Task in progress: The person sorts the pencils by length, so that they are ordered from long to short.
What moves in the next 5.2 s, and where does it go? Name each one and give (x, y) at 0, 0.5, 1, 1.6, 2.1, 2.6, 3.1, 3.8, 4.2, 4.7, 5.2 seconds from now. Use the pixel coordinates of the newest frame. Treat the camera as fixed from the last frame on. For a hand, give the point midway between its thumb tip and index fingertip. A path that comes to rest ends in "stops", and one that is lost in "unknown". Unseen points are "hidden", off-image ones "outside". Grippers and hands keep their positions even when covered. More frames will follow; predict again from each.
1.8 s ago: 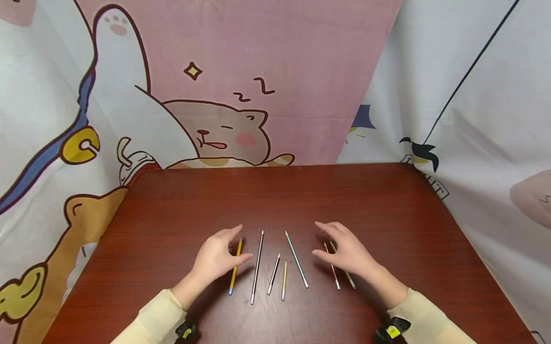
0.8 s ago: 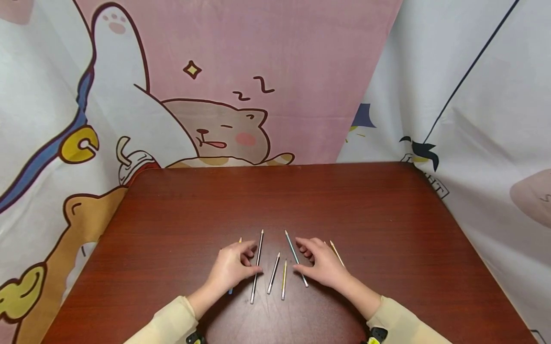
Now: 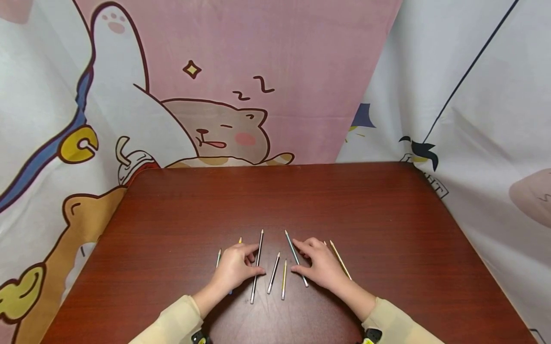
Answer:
long black pencil: (257, 266) (257, 264) (256, 262) (257, 261) (258, 260) (257, 258) (257, 246) (240, 224) (233, 217) (227, 212) (230, 210)
teal pencil: (296, 258) (296, 257) (297, 255) (296, 253) (295, 252) (295, 247) (297, 239) (287, 233) (280, 226) (271, 223) (268, 220)
left hand: (268, 259) (267, 258) (266, 256) (265, 255) (265, 255) (264, 253) (263, 240) (247, 220) (239, 212) (233, 208) (236, 206)
right hand: (299, 256) (297, 255) (298, 253) (299, 252) (300, 251) (300, 245) (302, 237) (292, 231) (284, 224) (276, 221) (274, 218)

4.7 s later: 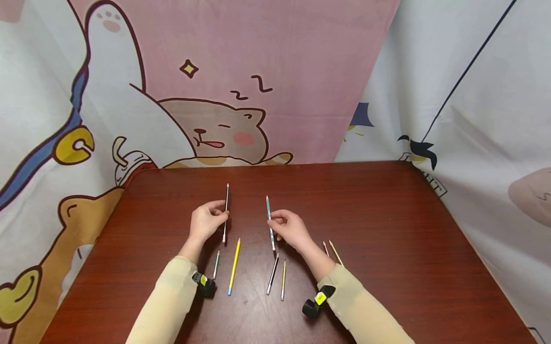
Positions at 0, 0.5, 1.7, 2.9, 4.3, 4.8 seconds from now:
teal pencil: (270, 224) (267, 220) (256, 216) (250, 213) (243, 214) (242, 215)
left hand: (232, 208) (234, 206) (236, 208) (232, 210) (221, 225) (225, 233)
right hand: (275, 221) (272, 219) (261, 215) (255, 211) (248, 210) (247, 210)

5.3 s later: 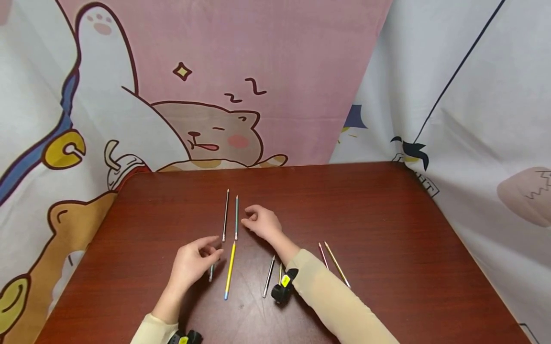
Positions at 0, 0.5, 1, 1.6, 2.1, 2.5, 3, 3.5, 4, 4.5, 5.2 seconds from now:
thick yellow pencil with blue end: (230, 270) (230, 270) (230, 270) (230, 270) (230, 270) (230, 270) (230, 269) (231, 268) (232, 268) (233, 266) (231, 259)
medium tan-yellow pencil: (337, 266) (337, 266) (337, 266) (337, 266) (337, 266) (337, 266) (340, 265) (345, 263) (347, 260) (344, 259) (345, 250)
left hand: (226, 246) (232, 252) (236, 255) (238, 259) (241, 266) (240, 266) (242, 268) (240, 267) (238, 266) (240, 265) (238, 259)
right hand: (249, 215) (267, 224) (293, 234) (328, 242) (341, 251) (344, 256) (346, 260) (347, 259) (347, 258) (347, 258) (351, 251)

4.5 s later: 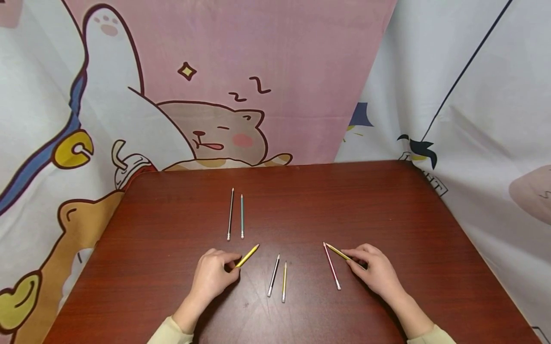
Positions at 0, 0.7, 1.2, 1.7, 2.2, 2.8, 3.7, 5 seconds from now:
thick yellow pencil with blue end: (238, 265) (236, 258) (236, 252) (239, 246) (244, 239) (250, 230) (252, 219) (253, 218)
medium tan-yellow pencil: (350, 259) (350, 250) (349, 243) (338, 240) (327, 235) (314, 234) (299, 227) (282, 222)
left hand: (244, 264) (242, 258) (242, 253) (245, 246) (250, 239) (255, 229) (258, 218) (259, 216)
right hand: (352, 258) (356, 251) (356, 245) (344, 240) (332, 236) (319, 234) (304, 227) (287, 221)

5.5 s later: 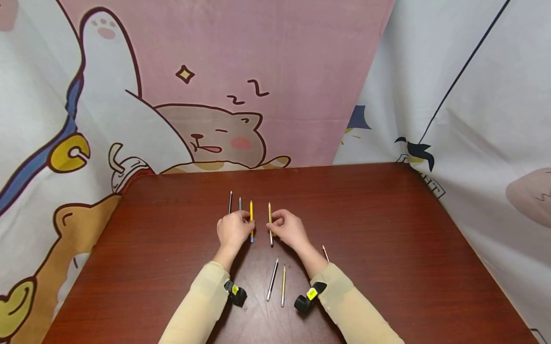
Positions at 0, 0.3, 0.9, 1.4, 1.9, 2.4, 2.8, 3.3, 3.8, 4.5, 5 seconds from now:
left hand: (257, 219) (257, 219) (257, 218) (256, 218) (258, 219) (253, 222) (251, 225) (245, 228) (237, 238) (245, 249) (266, 259)
right hand: (276, 222) (273, 221) (271, 220) (271, 220) (271, 220) (271, 219) (271, 219) (272, 220) (281, 228) (307, 237) (325, 246)

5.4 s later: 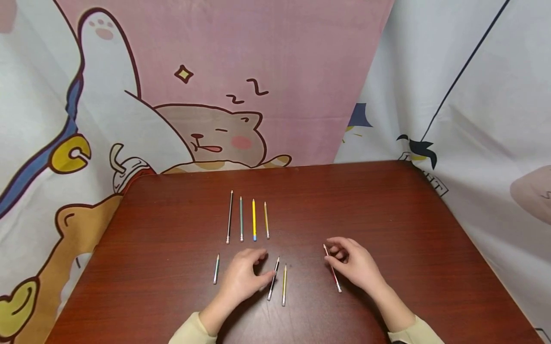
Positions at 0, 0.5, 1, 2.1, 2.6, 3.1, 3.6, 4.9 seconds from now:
short black pencil: (274, 278) (274, 278) (274, 278) (263, 270) (263, 270) (263, 269) (263, 266) (259, 255)
red pencil: (332, 269) (332, 269) (332, 269) (337, 261) (337, 261) (336, 260) (335, 256) (308, 243)
left hand: (276, 264) (280, 269) (281, 275) (276, 268) (275, 268) (272, 267) (271, 266) (264, 255)
right hand: (334, 251) (336, 257) (332, 261) (337, 259) (338, 259) (338, 258) (339, 255) (313, 240)

